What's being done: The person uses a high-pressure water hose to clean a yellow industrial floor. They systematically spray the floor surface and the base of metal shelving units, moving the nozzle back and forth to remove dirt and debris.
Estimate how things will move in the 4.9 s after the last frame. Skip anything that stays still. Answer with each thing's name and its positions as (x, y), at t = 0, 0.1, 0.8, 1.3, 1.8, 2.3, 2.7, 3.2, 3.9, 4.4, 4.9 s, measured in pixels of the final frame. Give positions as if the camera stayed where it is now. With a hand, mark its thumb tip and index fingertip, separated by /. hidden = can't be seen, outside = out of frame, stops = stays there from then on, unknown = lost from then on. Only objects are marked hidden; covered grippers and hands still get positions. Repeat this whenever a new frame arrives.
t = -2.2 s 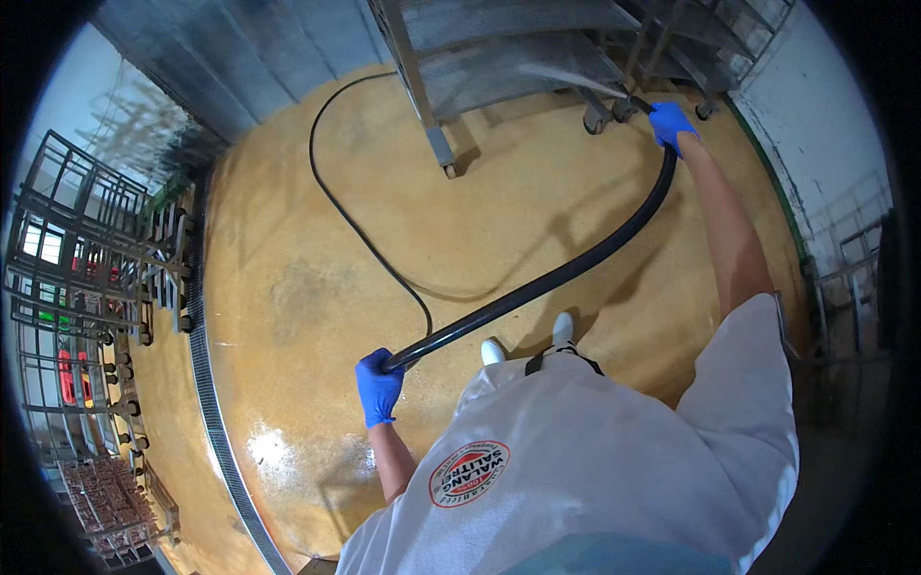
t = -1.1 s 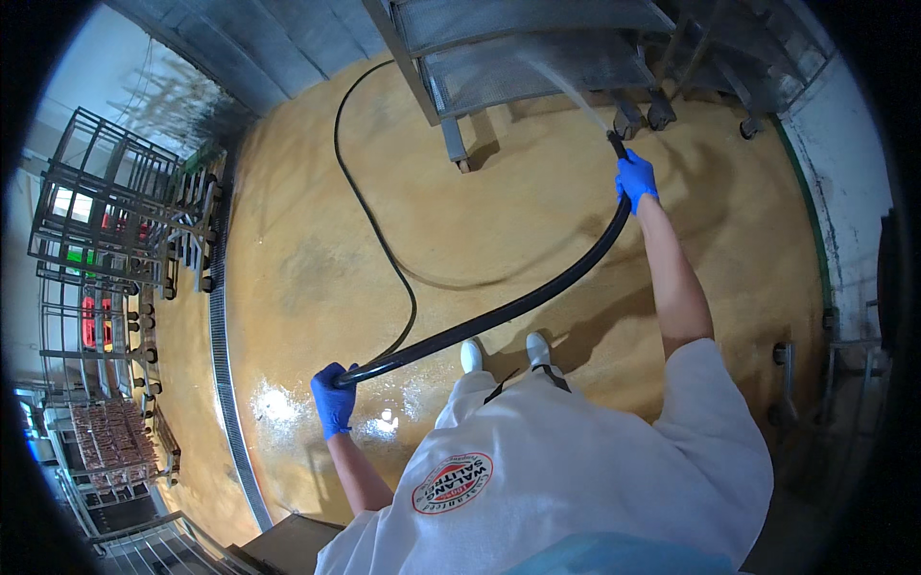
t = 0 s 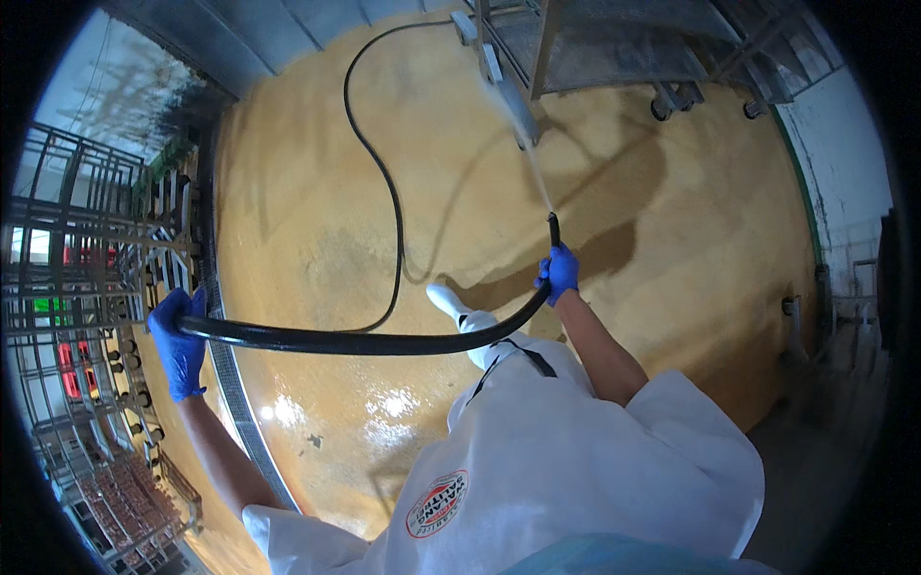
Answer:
black water hose: (389, 345) (350, 323) (220, 220) (188, 201) (207, 158) (213, 110) (200, 104) (226, 42) (252, 3) (242, 4) outside
left hand: (197, 293)/(184, 317) (172, 267)/(157, 291) (122, 178)/(112, 194) (124, 146)/(116, 156) (153, 107)/(147, 116) (174, 82)/(166, 90) (182, 81)/(175, 84) (223, 41)/(216, 44) (251, 10)/(244, 12) (259, 4)/(254, 3) (260, 7)/(255, 6)
right hand: (551, 248)/(549, 241) (523, 229)/(522, 221) (401, 167)/(406, 159) (346, 171)/(354, 163) (348, 133)/(368, 127) (325, 61)/(351, 52) (290, 38)/(311, 26) outside outside outside outside

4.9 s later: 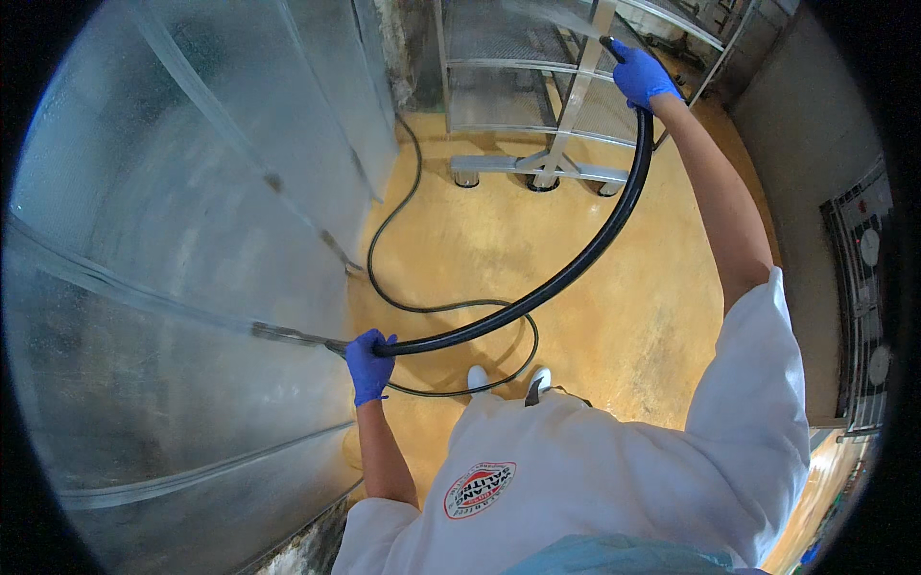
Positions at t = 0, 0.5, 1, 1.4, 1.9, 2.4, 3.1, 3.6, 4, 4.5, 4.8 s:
black water hose: (561, 280) (580, 307) (543, 322) (530, 338) (545, 348) (538, 360) (536, 368) (590, 348) (641, 316) (539, 351) (468, 350)
left hand: (395, 340)/(380, 352) (404, 348)/(388, 356) (379, 364)/(366, 371) (374, 372)/(360, 378) (385, 366)/(372, 370) (380, 369)/(367, 374) (360, 359)/(355, 365) (404, 356)/(392, 359) (461, 345)/(446, 351) (383, 360)/(373, 367) (315, 348)/(304, 354)
right hand: (618, 69)/(606, 45) (588, 108)/(571, 95) (584, 136)/(574, 118) (580, 153)/(572, 133) (594, 173)/(583, 153) (580, 202)/(571, 193) (632, 217)/(643, 201) (679, 197)/(679, 181) (683, 129)/(673, 116) (579, 213)/(574, 210) (525, 225)/(525, 221)

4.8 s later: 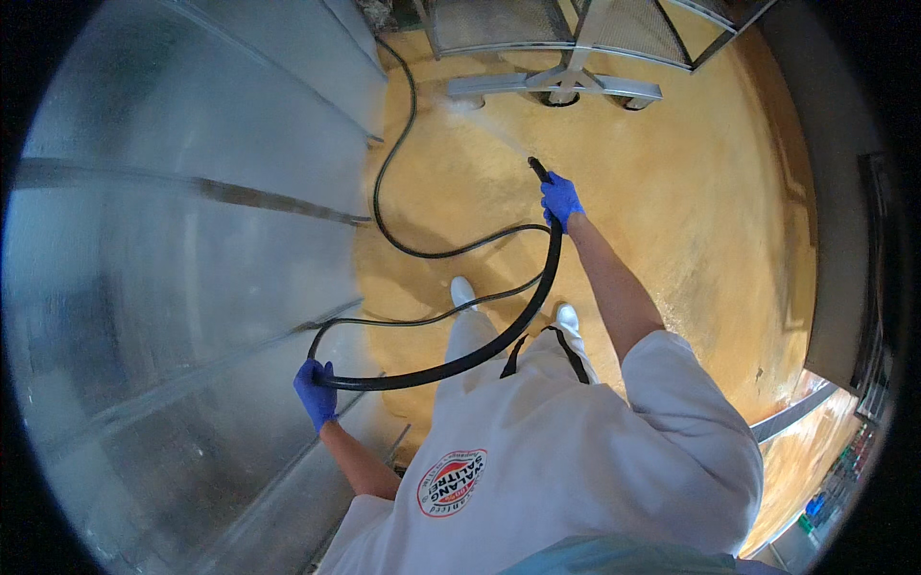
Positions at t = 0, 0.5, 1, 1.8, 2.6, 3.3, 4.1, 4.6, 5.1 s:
black water hose: (482, 354) (435, 329) (433, 310) (398, 297) (403, 304) (400, 283) (506, 215) (594, 229) (625, 328)
left hand: (328, 366)/(320, 377) (298, 338)/(290, 347) (307, 343)/(298, 351) (308, 355)/(300, 363) (317, 363)/(310, 368) (316, 354)/(310, 362) (363, 304)/(352, 311) (435, 321)/(425, 331) (471, 365)/(463, 375)
right hand: (542, 186)/(541, 176) (534, 182)/(540, 171) (529, 156)/(531, 152) (401, 106)/(417, 79) (394, 108)/(412, 77) (429, 60)/(453, 32) outside outside (696, 155)/(695, 157)

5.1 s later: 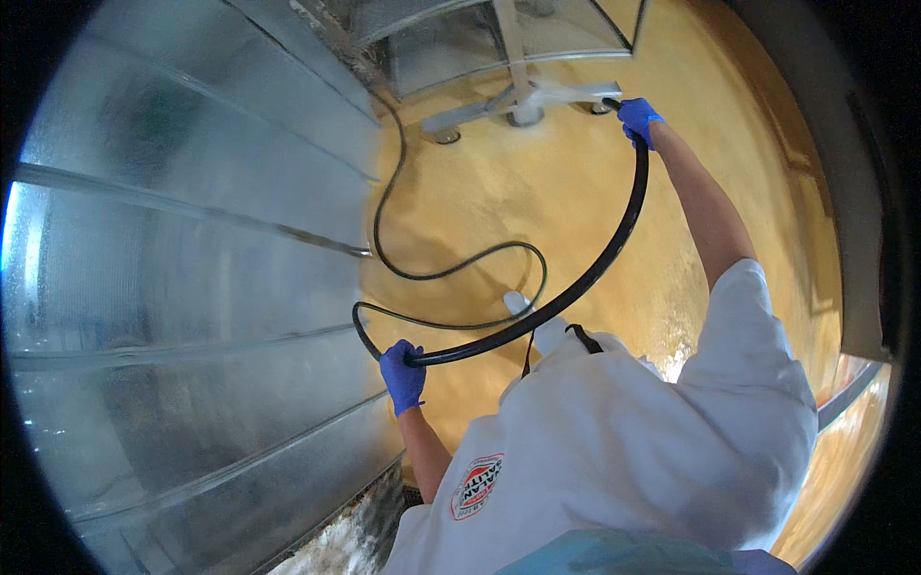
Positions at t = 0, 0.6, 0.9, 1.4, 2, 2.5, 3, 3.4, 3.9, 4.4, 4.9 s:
black water hose: (568, 296) (601, 367) (632, 358) (742, 338) (785, 188) (790, 109) (790, 70) (769, 27) outside outside hidden
left hand: (420, 349)/(410, 357) (454, 401)/(444, 410) (479, 393)/(468, 404) (620, 331)/(618, 338) (687, 197)/(686, 201) (718, 95)/(715, 92) (737, 47)/(735, 45) (730, 27)/(729, 24) outside outside outside
right hand: (615, 112)/(615, 115) (678, 188)/(675, 182) (706, 222)/(702, 217) (787, 211)/(783, 199) (817, 131)/(819, 130) (828, 114)/(830, 113) (820, 80)/(819, 80) (792, 24)/(791, 24) unknown

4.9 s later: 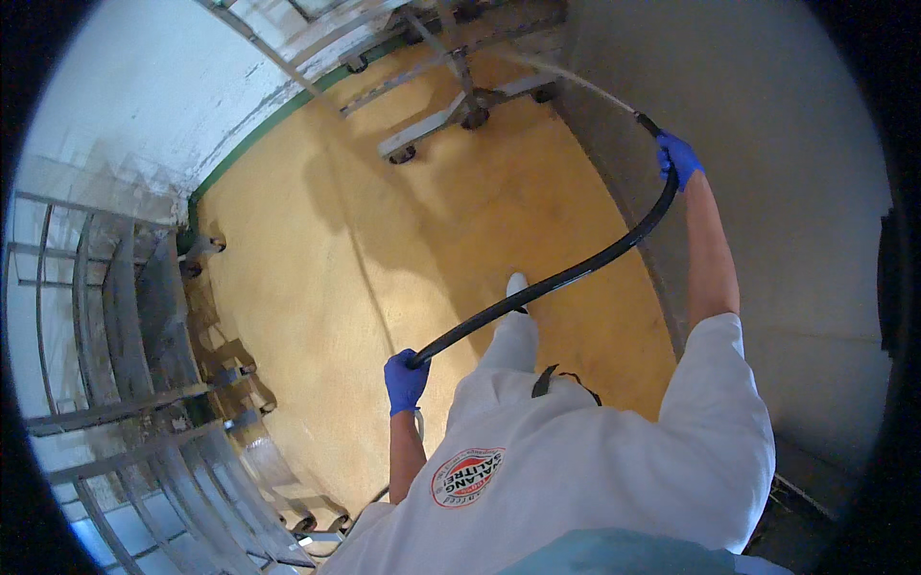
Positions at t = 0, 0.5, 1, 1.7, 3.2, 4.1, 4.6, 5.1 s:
black water hose: (561, 279) (578, 209) (597, 175) (592, 183) (587, 152) (594, 181) (576, 173) (569, 175)
left hand: (427, 359)/(417, 365) (450, 297)/(441, 303) (496, 276)/(488, 284) (494, 283)/(488, 290) (503, 273)/(497, 280) (509, 282)/(504, 288) (507, 287)/(502, 293) (504, 289)/(500, 296)
right hand: (661, 138)/(655, 133) (652, 97)/(651, 102) (631, 64)/(628, 67) (625, 86)/(627, 91) (595, 36)/(598, 40) (590, 76)/(594, 80) (583, 69)/(582, 71) (575, 69)/(570, 69)

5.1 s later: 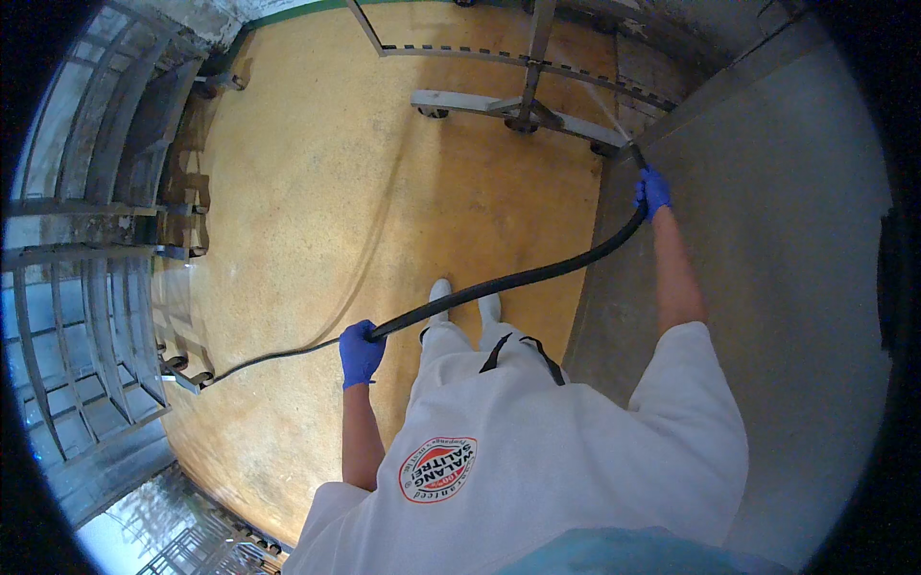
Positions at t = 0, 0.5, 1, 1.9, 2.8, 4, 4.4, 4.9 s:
black water hose: (525, 277) (529, 275) (519, 278) (476, 270) (457, 206) (474, 210) (498, 206) (512, 208)
left hand: (382, 334)/(375, 338) (386, 336)/(378, 340) (380, 335)/(372, 339) (346, 335)/(342, 341) (333, 293)/(328, 298) (347, 304)/(342, 309) (370, 306)/(366, 309) (382, 315)/(379, 318)
right hand: (642, 169)/(638, 164) (638, 165)/(638, 176) (615, 151)/(616, 159) (549, 147)/(551, 152) (581, 59)/(580, 62) (550, 56)/(546, 57) (559, 54)/(553, 52) (545, 66)/(549, 74)

